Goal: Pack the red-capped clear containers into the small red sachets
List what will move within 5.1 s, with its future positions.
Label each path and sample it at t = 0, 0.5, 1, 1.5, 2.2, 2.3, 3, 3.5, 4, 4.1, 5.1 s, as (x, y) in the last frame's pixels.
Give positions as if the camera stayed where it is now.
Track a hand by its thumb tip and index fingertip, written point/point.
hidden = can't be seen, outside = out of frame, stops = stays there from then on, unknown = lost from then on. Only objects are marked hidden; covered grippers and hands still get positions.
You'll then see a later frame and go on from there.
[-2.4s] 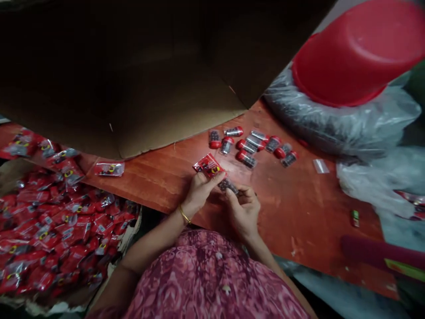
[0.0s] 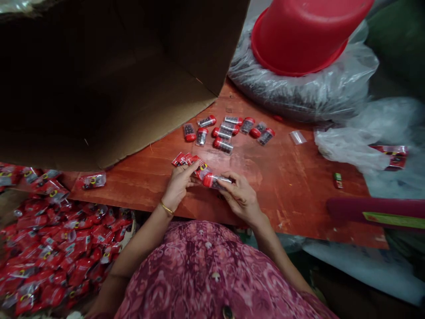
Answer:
red-capped clear container: (215, 182) (218, 176) (217, 174) (216, 174) (211, 175) (212, 174) (204, 176) hidden hidden hidden hidden
small red sachet: (202, 171) (202, 166) (199, 166) (206, 164) (200, 164) (200, 163) (194, 171) (187, 172) (102, 188) stops
red-capped clear container: (223, 145) (223, 145) (223, 145) (223, 145) (223, 145) (223, 145) (223, 145) (223, 145) (221, 144) (223, 152) (223, 158)
left hand: (203, 160)/(201, 169) (211, 168)/(207, 169) (212, 171)/(206, 167) (212, 167)/(212, 171) (210, 170)/(215, 174) (209, 169)/(214, 178) (208, 174)/(209, 176) (198, 177)/(198, 178) (116, 178)/(133, 173) (158, 170)/(164, 169) (193, 162)/(192, 158)
right hand: (223, 190)/(216, 181) (221, 184)/(213, 176) (220, 179)/(218, 171) (218, 178)/(216, 178) (215, 180)/(213, 180) (216, 179)/(214, 180) (204, 182)/(202, 179) (193, 183)/(200, 188) (221, 149)/(220, 142) (225, 154)/(222, 149) (214, 168)/(212, 163)

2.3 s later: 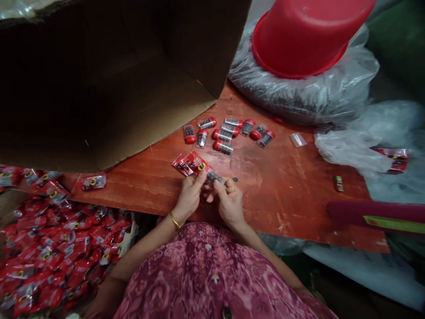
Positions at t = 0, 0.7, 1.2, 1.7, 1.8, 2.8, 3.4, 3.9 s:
small red sachet: (200, 165) (194, 173) (187, 174) (101, 189) stops
red-capped clear container: (224, 147) (224, 147) (224, 147) (221, 145) (223, 154) (223, 161) (228, 162) (228, 162)
small red sachet: hidden hidden hidden hidden hidden (190, 163) (195, 162) (202, 164)
left hand: (209, 171)/(214, 181) (207, 176)/(209, 178) (198, 179)/(198, 180) (115, 179)/(132, 174) (157, 171)/(164, 171) (193, 163)/(192, 160) (192, 157)/(193, 156) (204, 170)/(202, 175)
right hand: (215, 181)/(214, 183) (203, 184)/(202, 181) (193, 186)/(200, 190) (221, 151)/(220, 144) (225, 156)/(222, 150) (214, 170)/(212, 165) (204, 168)/(202, 162) (208, 168)/(205, 177)

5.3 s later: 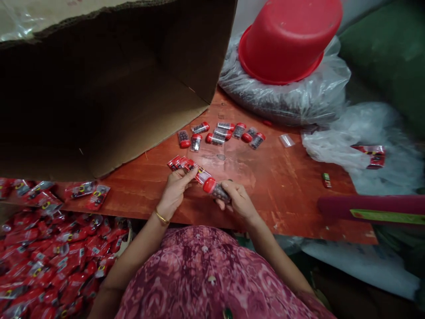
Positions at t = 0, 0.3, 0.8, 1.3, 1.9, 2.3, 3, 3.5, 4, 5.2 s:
red-capped clear container: (216, 190) (214, 188) (207, 180) (202, 179) (199, 182) (205, 178) (196, 177) (190, 176) hidden hidden
small red sachet: (201, 175) (198, 174) (196, 171) (193, 165) (187, 171) (191, 168) (193, 168) (177, 168) (173, 174) (121, 189)
red-capped clear container: (183, 138) (183, 138) (183, 138) (183, 138) (183, 138) (183, 138) (183, 138) (183, 138) (183, 138) (219, 154)
red-capped clear container: (196, 143) (196, 143) (196, 143) (196, 143) (196, 143) (196, 143) (196, 143) (196, 143) (196, 143) (229, 154)
red-capped clear container: (215, 139) (215, 139) (215, 139) (215, 139) (215, 139) (215, 139) (215, 139) (215, 139) (215, 139) (243, 151)
left hand: (201, 168)/(197, 171) (202, 173)/(199, 173) (207, 174)/(201, 175) (203, 170)/(199, 174) (207, 177)/(204, 177) (205, 171)/(204, 171) (202, 172)/(204, 183) (190, 173)/(193, 176) (187, 176)/(190, 180) (188, 169)/(187, 164)
right hand: (221, 182)/(217, 198) (218, 180)/(217, 198) (215, 175)/(210, 186) (209, 176)/(203, 178) (205, 179)/(203, 181) (205, 180)/(203, 178) (205, 175)/(201, 179) (192, 182)/(196, 180) (184, 182)/(194, 182) (215, 164)/(215, 155)

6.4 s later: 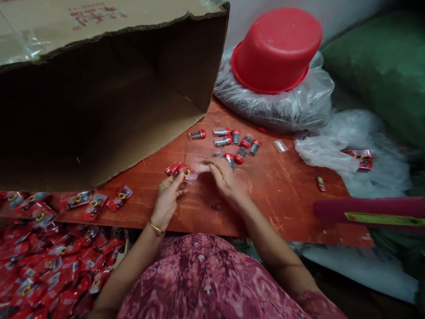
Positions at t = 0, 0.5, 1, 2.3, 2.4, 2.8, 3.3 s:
red-capped clear container: (218, 159) (214, 169) (209, 194) (199, 187) (200, 186) stops
small red sachet: (187, 173) (191, 174) (196, 179) (191, 180) (192, 178) (189, 176) (192, 174)
left hand: (188, 172)/(186, 175) (188, 171)/(187, 175) (195, 176)/(194, 182) (204, 184)/(207, 186) (205, 187)/(208, 190) (204, 183)/(201, 185) (201, 181)/(204, 190)
right hand: (210, 167)/(201, 164) (216, 176)/(213, 172) (213, 190)/(211, 192) (206, 187)/(201, 188) (206, 186)/(202, 188) (204, 186)/(200, 189) (200, 187)/(200, 186)

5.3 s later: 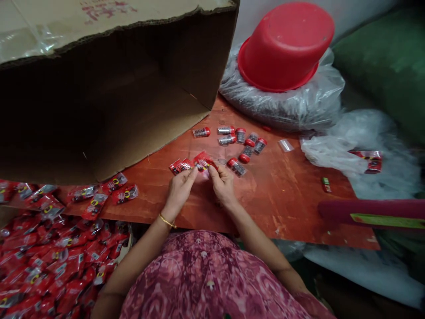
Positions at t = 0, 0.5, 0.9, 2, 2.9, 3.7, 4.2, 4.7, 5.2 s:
red-capped clear container: (236, 167) (236, 167) (238, 169) (213, 185) (209, 186) (210, 182) stops
small red sachet: (203, 163) (205, 172) (205, 170) (201, 168) (195, 169) (202, 166) (201, 169) (200, 169) (204, 175)
left hand: (198, 168)/(200, 170) (208, 171)/(203, 174) (207, 167)/(203, 173) (214, 174)/(210, 180) (209, 173)/(207, 177) (206, 167)/(202, 174) (206, 167)/(202, 171) (203, 165)/(199, 171) (209, 171)/(205, 178)
right hand: (209, 166)/(208, 175) (217, 173)/(210, 179) (242, 173)/(236, 169) (221, 180)/(214, 187) (214, 181)/(213, 181) (215, 182)/(212, 179) (218, 181)/(214, 182) stops

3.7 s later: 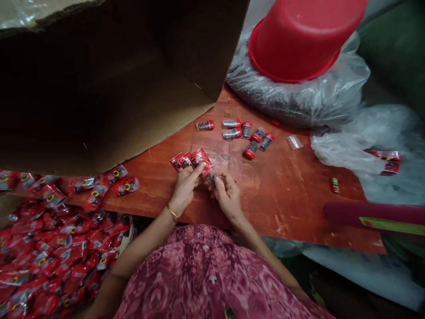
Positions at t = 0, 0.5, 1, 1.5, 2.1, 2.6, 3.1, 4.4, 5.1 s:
small red sachet: (203, 161) (202, 164) (201, 164) (205, 170) (199, 164) (202, 162) (203, 162) (107, 182) (107, 182)
red-capped clear container: (251, 150) (251, 150) (251, 150) (251, 150) (251, 150) (251, 150) (251, 150) (244, 162) (240, 167)
left hand: (207, 162)/(203, 170) (207, 162)/(203, 167) (204, 160)/(200, 166) (210, 166)/(206, 173) (204, 163)/(206, 171) (212, 172)/(211, 180) (212, 175)/(214, 182) (159, 171)/(165, 173) (189, 161)/(190, 156)
right hand: (216, 178)/(213, 175) (219, 177)/(215, 178) (220, 181)/(214, 180) (220, 178)/(213, 178) (215, 178)/(209, 173) (214, 177)/(210, 176) (217, 174)/(214, 173) (240, 166)/(247, 157) (218, 172)/(216, 166)

